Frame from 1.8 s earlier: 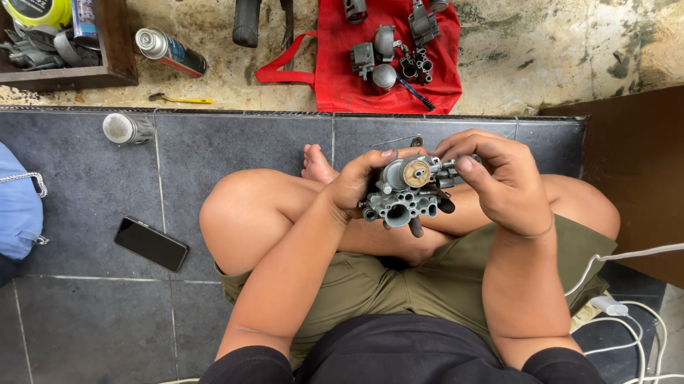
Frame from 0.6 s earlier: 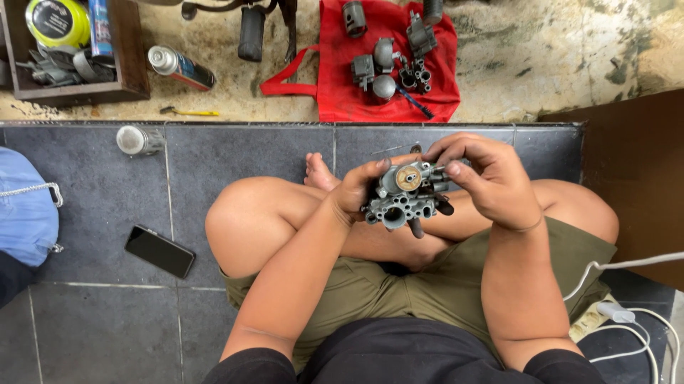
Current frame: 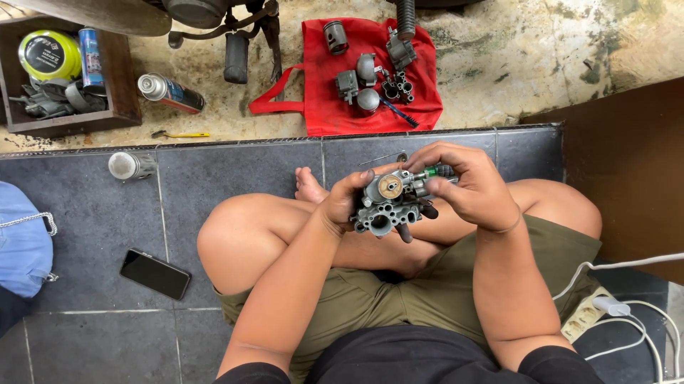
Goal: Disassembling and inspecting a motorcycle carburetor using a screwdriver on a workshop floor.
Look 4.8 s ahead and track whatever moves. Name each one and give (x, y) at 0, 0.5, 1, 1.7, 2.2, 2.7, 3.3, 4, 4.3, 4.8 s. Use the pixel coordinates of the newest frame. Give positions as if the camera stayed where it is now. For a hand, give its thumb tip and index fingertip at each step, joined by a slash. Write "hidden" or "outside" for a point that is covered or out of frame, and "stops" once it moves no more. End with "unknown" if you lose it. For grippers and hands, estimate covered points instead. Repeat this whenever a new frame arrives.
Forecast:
grey metal carburetor body: (390, 203) (388, 204) (382, 201) (378, 193) (356, 153) (367, 164) (391, 187) (396, 191) (401, 217) (407, 218)
round brass filter disc: (390, 187) (380, 188) (379, 183) (375, 173) (341, 131) (355, 143) (391, 175) (391, 176) (398, 206) (407, 207)
small silver wrench: hidden hidden hidden (538, 213) hidden hidden hidden (424, 153) stops
left hand: (368, 169)/(415, 167) (357, 176)/(404, 177) (354, 172)/(409, 171) (348, 168)/(408, 158) (314, 134)/(369, 131) (324, 136)/(389, 142) (367, 162)/(407, 156) (371, 153)/(409, 157) (379, 189)/(417, 193) (384, 187)/(425, 195)
right hand: (418, 184)/(416, 174) outside unknown

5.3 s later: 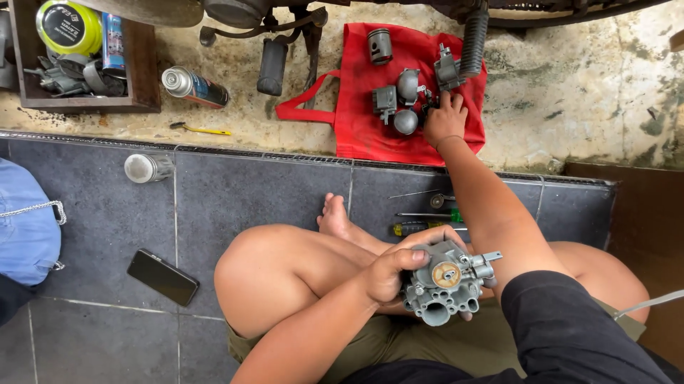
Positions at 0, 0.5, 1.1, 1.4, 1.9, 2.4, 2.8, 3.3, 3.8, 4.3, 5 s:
grey metal carburetor body: (446, 284) (445, 278) (444, 276) (423, 267) (431, 228) (450, 250) (443, 233) (404, 221) (443, 254) (464, 295) (465, 295)
round brass filter disc: (446, 275) (438, 266) (442, 265) (412, 253) (422, 208) (449, 235) (434, 216) (382, 200) (435, 236) (476, 282) (477, 284)
long thin metal pick: (411, 194) (411, 194) (411, 194) hidden hidden hidden hidden hidden hidden (548, 300) (499, 263)
left hand: (424, 254)/(468, 254) (416, 249)/(459, 249) (419, 249)/(458, 248) (384, 244)/(450, 226) (392, 201)/(445, 200) (423, 225)/(457, 213) (408, 209)/(443, 196) (353, 197)/(405, 197) (407, 233)/(446, 210) (449, 271)/(484, 255) (453, 271)/(491, 255)
right hand: (429, 116)/(432, 114) (432, 117)/(434, 117) (430, 114)/(434, 112) (457, 128)/(454, 120) (455, 192)/(464, 185) (519, 227)/(515, 214) (507, 208)/(502, 202) (439, 180)/(439, 183) (480, 155)/(488, 145) (528, 273)/(551, 257) (493, 254)/(492, 240)

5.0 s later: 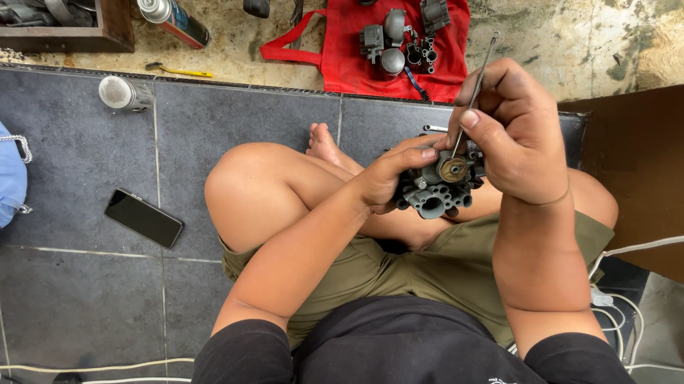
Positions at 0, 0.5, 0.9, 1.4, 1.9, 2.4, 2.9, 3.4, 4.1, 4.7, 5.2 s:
grey metal carburetor body: (441, 181) (438, 182) (437, 173) (428, 163) (428, 168) (400, 126) (412, 132) (430, 139) (430, 144) (427, 144) (458, 190)
round brass filter disc: (453, 169) (468, 183) (467, 177) (461, 161) hidden hidden hidden hidden hidden hidden (412, 129)
long thin metal pick: (474, 94) (457, 116) (551, 98) (530, 141) hidden hidden hidden (497, 193) (480, 196) (474, 207) (521, 283)
left hand: (430, 154)/(465, 142) (428, 148)/(455, 152) (420, 148)/(454, 144) (403, 140)/(445, 130) (406, 148)/(443, 136) (363, 104)/(401, 82) (378, 123)/(414, 94) (395, 135)/(428, 100) (399, 149)/(423, 103) (394, 146)/(428, 109) (420, 185)/(458, 138)
right hand: (468, 117)/(467, 99) (455, 131)/(451, 111) (545, 109)/(569, 90) (519, 157)/(515, 143) (478, 163)/(482, 154) (421, 146)/(427, 141) (502, 93)/(482, 103) (465, 180)/(474, 175) (447, 172)/(447, 168) (441, 181)/(443, 175) (490, 253)/(492, 241)

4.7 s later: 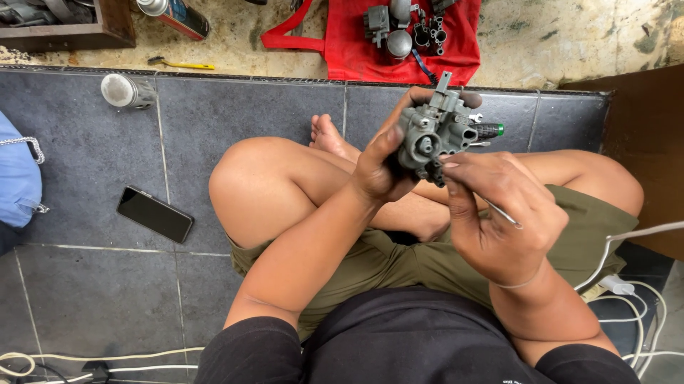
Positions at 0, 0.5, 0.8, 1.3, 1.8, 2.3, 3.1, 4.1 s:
grey metal carburetor body: (436, 137) (469, 185) (532, 136) (491, 169) (487, 178) (485, 183) (488, 181) (487, 165)
long thin metal pick: (486, 202) (537, 280) (602, 271) (566, 265) (538, 271) (535, 280) (535, 269) (572, 244)
left hand: (401, 139)/(436, 99) (428, 180)/(469, 129) (481, 125)/(530, 85) (451, 148)/(492, 132) (450, 165)/(498, 146) (448, 167)/(495, 154) (453, 169)/(501, 153) (461, 154)/(485, 131)
right hand: (451, 176)/(453, 170) (503, 251)/(505, 240) (591, 257)/(614, 267) (537, 244)/(559, 239) (516, 240)/(518, 238) (509, 251)/(524, 257) (507, 239)/(514, 233) (536, 217)/(551, 220)

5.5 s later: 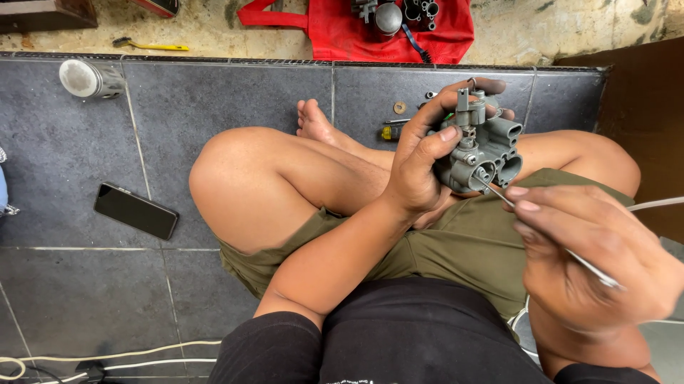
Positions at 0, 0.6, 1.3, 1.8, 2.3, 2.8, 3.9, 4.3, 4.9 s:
grey metal carburetor body: (479, 149) (472, 149) (471, 150) (472, 145) (470, 141) (475, 149) (473, 150) (475, 158) (478, 163)
long thin metal pick: (547, 231) (516, 231) (519, 236) (525, 224) (508, 223) (501, 239) (554, 250) (558, 262) (528, 259)
left hand: (454, 135)/(475, 104) (442, 138)/(476, 115) (440, 144)/(480, 113) (441, 138)/(477, 111) (442, 131)/(475, 106) (445, 141)/(489, 119) (440, 128)/(484, 114) (443, 135)/(491, 125) (445, 144)/(493, 134)
right hand: (518, 212)/(527, 206) (490, 211)/(489, 210) (505, 207)/(507, 211) (501, 194)/(505, 200) (487, 202)/(490, 206) (483, 215)/(482, 218) (525, 223)/(540, 226) (527, 237)/(545, 238) (505, 232)/(514, 238)

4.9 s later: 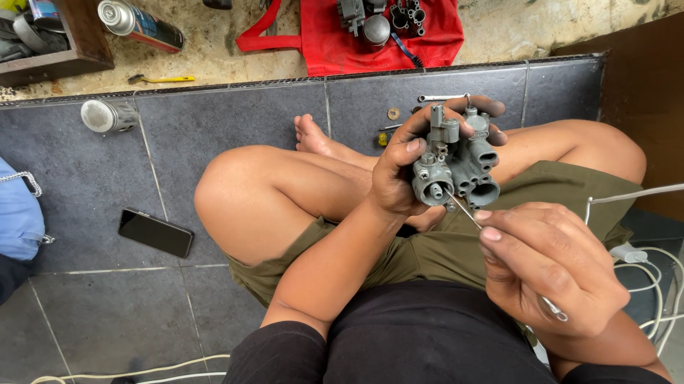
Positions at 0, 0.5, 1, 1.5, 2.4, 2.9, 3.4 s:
grey metal carburetor body: (454, 162) (454, 161) (457, 160) (455, 154) (449, 143) (444, 142) (438, 145)
long thin metal pick: (504, 254) (505, 223) (507, 237) (528, 211) (506, 217) (493, 208) (511, 219)
left hand: (421, 146)/(466, 133) (426, 145)/(470, 133) (428, 149)/(469, 131) (432, 143)/(467, 124) (424, 137)/(446, 112) (415, 136)/(447, 107) (405, 147)/(435, 110)
right hand: (483, 229)/(489, 234) (481, 203)/(488, 199) (481, 212)/(491, 212) (492, 198)/(505, 191) (480, 191)/(494, 193) (469, 192)/(481, 194) (478, 202)/(493, 206)

